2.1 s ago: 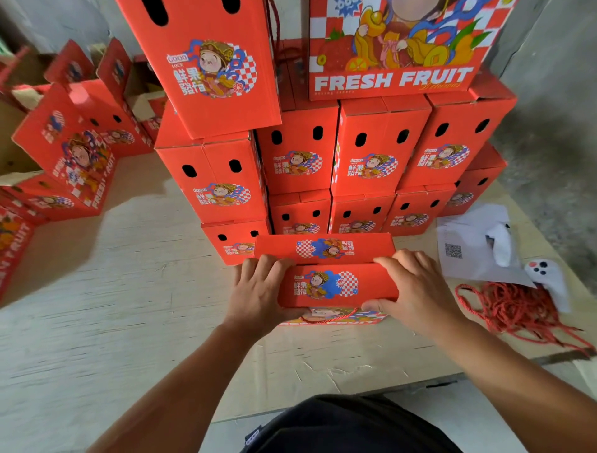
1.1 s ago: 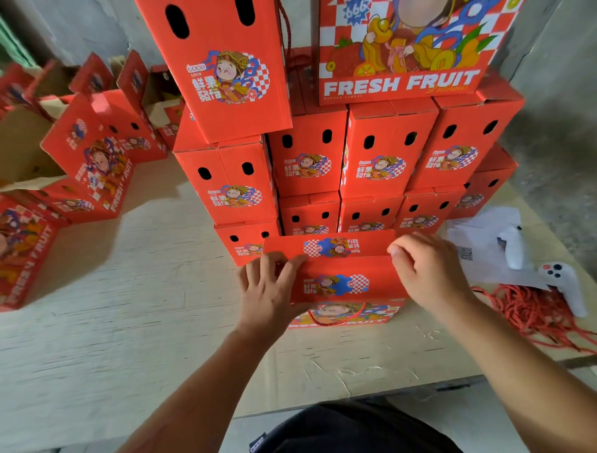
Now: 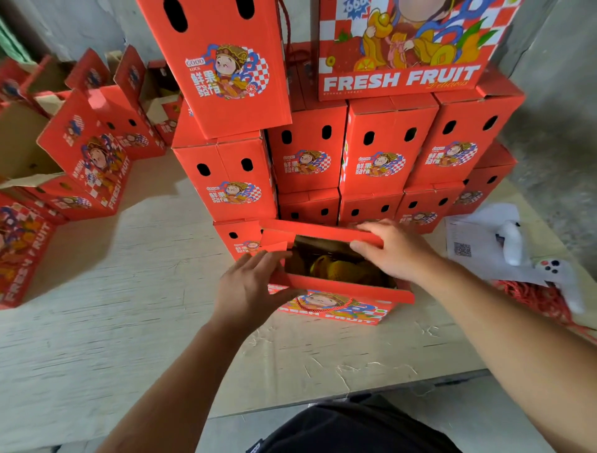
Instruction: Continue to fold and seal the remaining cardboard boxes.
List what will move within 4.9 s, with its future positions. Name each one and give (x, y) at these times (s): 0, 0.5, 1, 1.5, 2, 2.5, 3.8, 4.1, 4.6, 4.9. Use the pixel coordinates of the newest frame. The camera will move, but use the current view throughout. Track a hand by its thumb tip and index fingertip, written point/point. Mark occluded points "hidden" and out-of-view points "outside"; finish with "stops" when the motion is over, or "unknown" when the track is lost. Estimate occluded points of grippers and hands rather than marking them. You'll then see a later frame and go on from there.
left hand: (302, 288)/(285, 258) (245, 234)/(256, 234) (261, 255)/(259, 254) (280, 257)/(257, 239) (302, 255)/(290, 232) (308, 258)/(300, 226) (294, 247)/(297, 255) (296, 254)/(296, 245) (326, 303)/(298, 267) (324, 303)/(305, 254)
right hand: (351, 242)/(356, 230) (375, 246)/(380, 214) (363, 257)/(389, 210) (377, 235)/(379, 239) (349, 249)/(358, 218) (377, 260)/(402, 238) (377, 242)/(386, 253) (365, 264)/(369, 255) (339, 302)/(363, 257) (339, 300)/(365, 258)

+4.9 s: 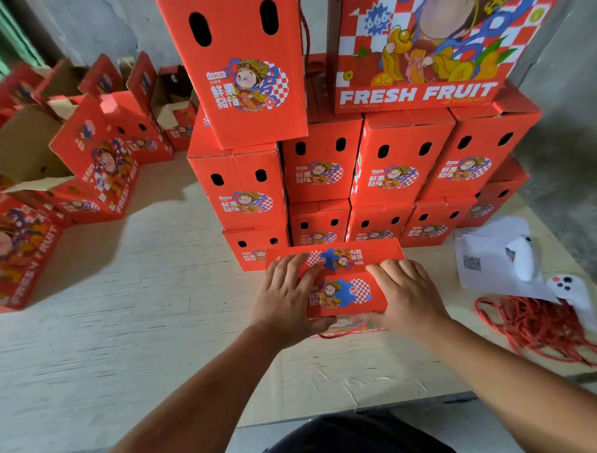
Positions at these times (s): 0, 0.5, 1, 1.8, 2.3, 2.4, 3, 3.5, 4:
red fruit gift box with rope handles: (336, 285) (335, 283) (332, 289) (408, 310) (437, 323) (466, 331) (508, 333) (555, 332) (549, 339)
left hand: (335, 317)/(316, 265) (338, 316)/(321, 257) (337, 318)/(328, 260) (353, 288)/(359, 293) (398, 266)/(396, 262) (395, 265)/(393, 257) (449, 252)/(439, 245) (444, 236)/(450, 245) (518, 237)/(470, 189)
right hand: (351, 314)/(377, 271) (347, 318)/(367, 247) (348, 320)/(357, 238) (421, 307)/(414, 319) (426, 296)/(443, 277) (425, 297)/(446, 284) (476, 229)/(459, 205) (472, 213)/(432, 173) (455, 228)/(432, 217)

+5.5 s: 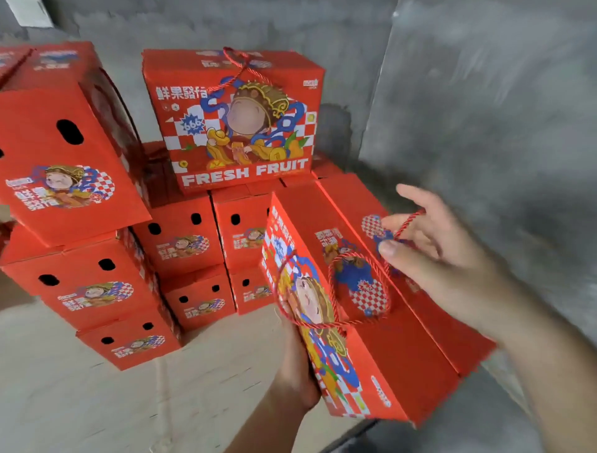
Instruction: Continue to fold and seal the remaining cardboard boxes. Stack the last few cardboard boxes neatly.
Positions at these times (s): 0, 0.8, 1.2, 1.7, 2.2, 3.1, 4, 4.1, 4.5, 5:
red fruit gift box with rope handles: (364, 294) (410, 188) (343, 176) (337, 168) (347, 191) stops
left hand: (297, 311)/(333, 314) (380, 179)/(368, 186) (374, 161)/(339, 156) (384, 190)/(380, 166) (320, 221)/(321, 213) outside outside outside outside outside
right hand: (378, 241)/(392, 189) (464, 161)/(446, 154) (378, 157)/(370, 151) (385, 157)/(377, 155) (322, 242)/(319, 210) outside outside outside outside outside

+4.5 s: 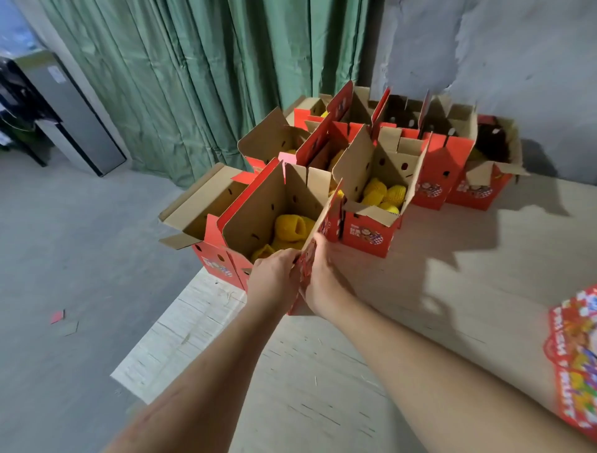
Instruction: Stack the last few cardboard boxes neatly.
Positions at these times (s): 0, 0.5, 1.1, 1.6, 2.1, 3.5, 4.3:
red fruit gift box with rope handles: (285, 234) (403, 357) outside outside outside outside outside
left hand: (309, 256)/(302, 256) (505, 408)/(495, 381) outside outside outside outside outside
right hand: (282, 254)/(291, 252) (498, 395)/(479, 381) outside outside outside outside outside

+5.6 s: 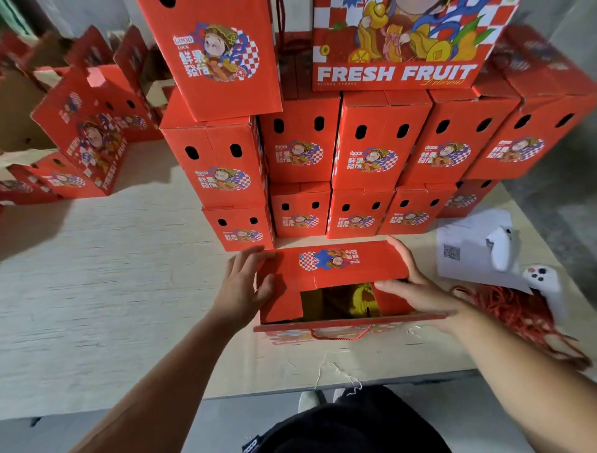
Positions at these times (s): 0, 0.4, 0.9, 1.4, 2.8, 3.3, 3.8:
left hand: (273, 272)/(273, 254) (300, 280)/(286, 251) (303, 282)/(295, 244) (305, 280)/(292, 248) (262, 296)/(264, 265) (282, 297)/(261, 263) (310, 326)/(289, 277)
right hand: (374, 285)/(385, 238) (370, 294)/(383, 248) (363, 288)/(368, 238) (364, 285)/(370, 244) (368, 296)/(378, 276) (351, 331)/(372, 278) (350, 324)/(370, 276)

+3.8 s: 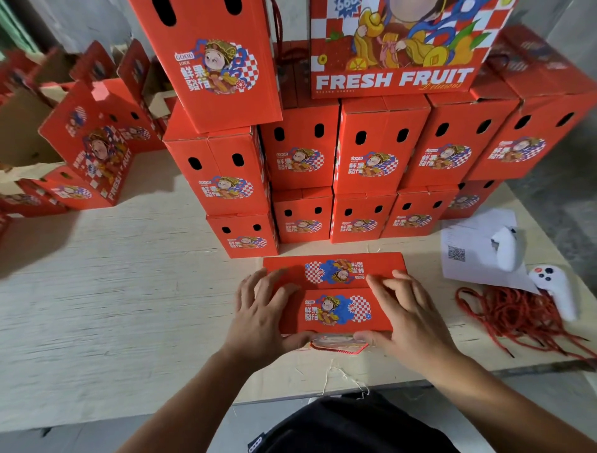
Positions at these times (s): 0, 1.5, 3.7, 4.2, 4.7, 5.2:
red fruit gift box with rope handles: (334, 301) (350, 300) (540, 258) outside outside outside
left hand: (315, 333)/(294, 283) (330, 285)/(312, 283) unknown
right hand: (356, 329)/(374, 280) (367, 277)/(364, 277) (481, 106)/outside unknown

